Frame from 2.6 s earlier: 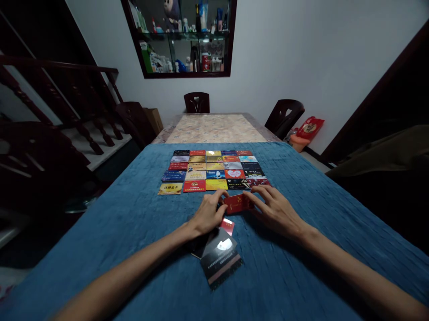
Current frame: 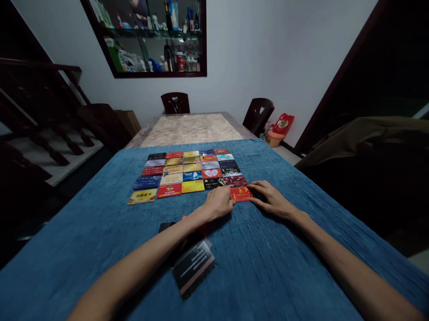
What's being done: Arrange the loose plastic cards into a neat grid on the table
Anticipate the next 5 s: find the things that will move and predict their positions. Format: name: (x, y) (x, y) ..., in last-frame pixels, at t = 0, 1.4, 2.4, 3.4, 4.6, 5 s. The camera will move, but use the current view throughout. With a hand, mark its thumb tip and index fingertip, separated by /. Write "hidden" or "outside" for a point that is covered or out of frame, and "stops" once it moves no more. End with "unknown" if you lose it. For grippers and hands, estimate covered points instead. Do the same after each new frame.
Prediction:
red card with gold lettering: (241, 193) (238, 194) (234, 199) stops
black card with QR code: (166, 227) (166, 227) (177, 239) (173, 234) (175, 228) (177, 230)
left hand: (233, 202)/(231, 195) (229, 206)/(232, 206) (183, 257)/(193, 215) (173, 227)/(180, 213) (175, 236)/(174, 227) (174, 238)/(176, 226)
right hand: (249, 198)/(244, 188) (249, 197)/(244, 192) (232, 210)/(227, 201) (189, 232)/(188, 223) (183, 229)/(181, 220) (183, 231)/(176, 220)

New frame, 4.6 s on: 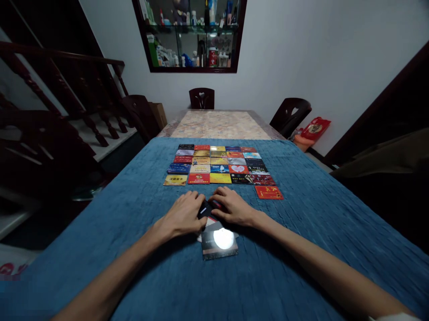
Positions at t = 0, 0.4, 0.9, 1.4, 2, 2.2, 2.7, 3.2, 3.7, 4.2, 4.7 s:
black card with QR code: (205, 210) (207, 212) (207, 211) (200, 209) (204, 199) (204, 194) (203, 193) (203, 194) (203, 192) (206, 190) (225, 181)
left hand: (205, 217)/(203, 209) (204, 219)/(205, 208) (202, 220)/(206, 210) (199, 216)/(203, 208) (196, 197)/(199, 201) (193, 193)/(198, 195) (189, 194)/(200, 191) (190, 193)/(197, 188) (190, 191)/(195, 188) (194, 189)/(197, 185) (212, 190)/(217, 173)
right hand: (211, 212)/(209, 205) (211, 214)/(205, 204) (209, 218)/(203, 208) (207, 212)/(202, 210) (212, 198)/(209, 199) (215, 196)/(208, 193) (218, 196)/(209, 188) (218, 196)/(210, 188) (218, 199)/(207, 185) (218, 195)/(211, 181) (234, 186)/(228, 169)

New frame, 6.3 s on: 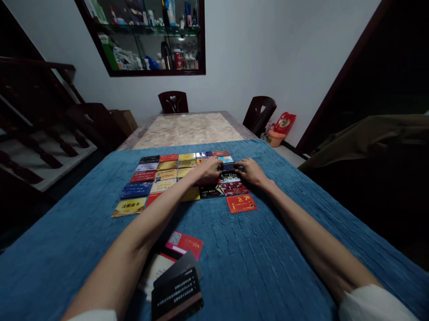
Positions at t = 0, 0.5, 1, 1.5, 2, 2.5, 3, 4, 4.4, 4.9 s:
black card with brown stripe: (177, 295) (177, 295) (177, 295) (177, 295) (177, 295) (177, 295) (178, 300) (185, 265) (187, 255) (187, 243)
left hand: (219, 172)/(223, 169) (219, 172)/(224, 169) (219, 171)/(222, 171) (218, 172)/(221, 171) (206, 184)/(211, 182) (183, 221)/(188, 221) (169, 258)/(175, 259) (176, 291)/(181, 264) (169, 264)/(182, 258) (168, 253)/(180, 237)
right hand: (236, 170)/(233, 166) (236, 170)/(233, 167) (236, 170)/(233, 168) (239, 170)/(233, 167) (231, 165)/(228, 166) (208, 186)/(205, 190) outside/(182, 277) (198, 275)/(190, 257) (201, 259)/(192, 247) (205, 242)/(192, 230)

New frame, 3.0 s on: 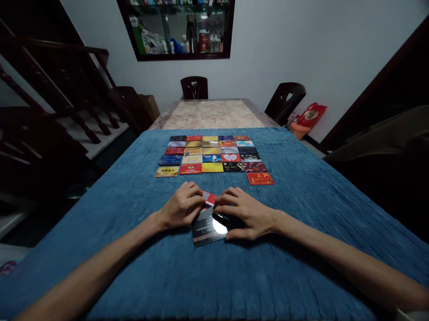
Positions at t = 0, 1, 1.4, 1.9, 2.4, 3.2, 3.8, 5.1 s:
black card with brown stripe: (209, 229) (213, 212) (214, 205) (214, 198) (214, 195) (214, 195) (212, 189) (180, 141)
left hand: (203, 203)/(206, 206) (207, 224)/(211, 209) (203, 207)/(211, 206) (201, 202)/(209, 192) (199, 203)/(209, 187) (199, 200)/(205, 190) (199, 197)/(206, 182) (171, 147)/(177, 139)
right hand: (224, 241)/(212, 216) (224, 217)/(217, 207) (227, 206)/(219, 200) (229, 198)/(219, 188) (230, 197)/(221, 188) (226, 201)/(221, 186) (224, 193)/(218, 178) (188, 147)/(185, 138)

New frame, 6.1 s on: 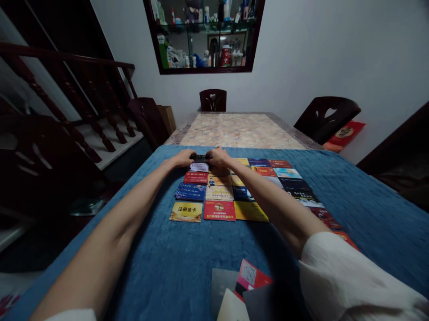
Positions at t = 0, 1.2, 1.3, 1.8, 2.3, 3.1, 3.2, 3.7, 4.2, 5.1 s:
dark gray card with small lettering: (271, 304) (271, 304) (271, 304) (271, 304) (273, 311) (270, 287) (267, 279) (261, 270) (261, 271) (266, 273)
left hand: (192, 161)/(197, 158) (212, 198)/(214, 200) (216, 207)/(218, 209) (254, 275)/(254, 271) outside/(264, 303) (261, 306)/(258, 307) (256, 296)/(259, 293) (243, 281)/(261, 262) (242, 283)/(261, 259) (247, 285)/(263, 253)
right hand: (207, 161)/(206, 158) (227, 181)/(225, 183) (231, 190)/(230, 192) (274, 278)/(266, 270) outside/(271, 294) (291, 301)/(276, 288) (288, 292)/(274, 281) (284, 283)/(269, 258) (283, 285)/(268, 257) (281, 284)/(278, 252)

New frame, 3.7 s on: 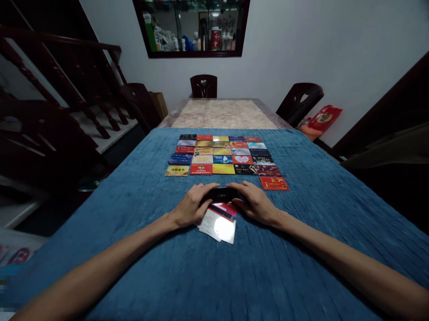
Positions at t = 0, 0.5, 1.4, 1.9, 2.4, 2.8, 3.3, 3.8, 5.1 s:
dark gray card with small lettering: (222, 194) (221, 195) (222, 192) (228, 186) (244, 179) (249, 180) (250, 180) (251, 180) (247, 180)
left hand: (210, 200)/(220, 188) (210, 200)/(221, 187) (212, 200)/(221, 182) (218, 196)/(226, 177) (235, 187)/(240, 172) (240, 188)/(243, 178) (241, 188)/(244, 182) (242, 186)/(245, 184) (217, 195)/(222, 194)
right hand: (233, 199)/(226, 187) (233, 200)/(225, 186) (232, 200)/(228, 178) (237, 194)/(233, 173) (253, 188)/(248, 171) (258, 189)/(252, 178) (258, 188)/(253, 181) (257, 187)/(253, 182) (243, 200)/(237, 193)

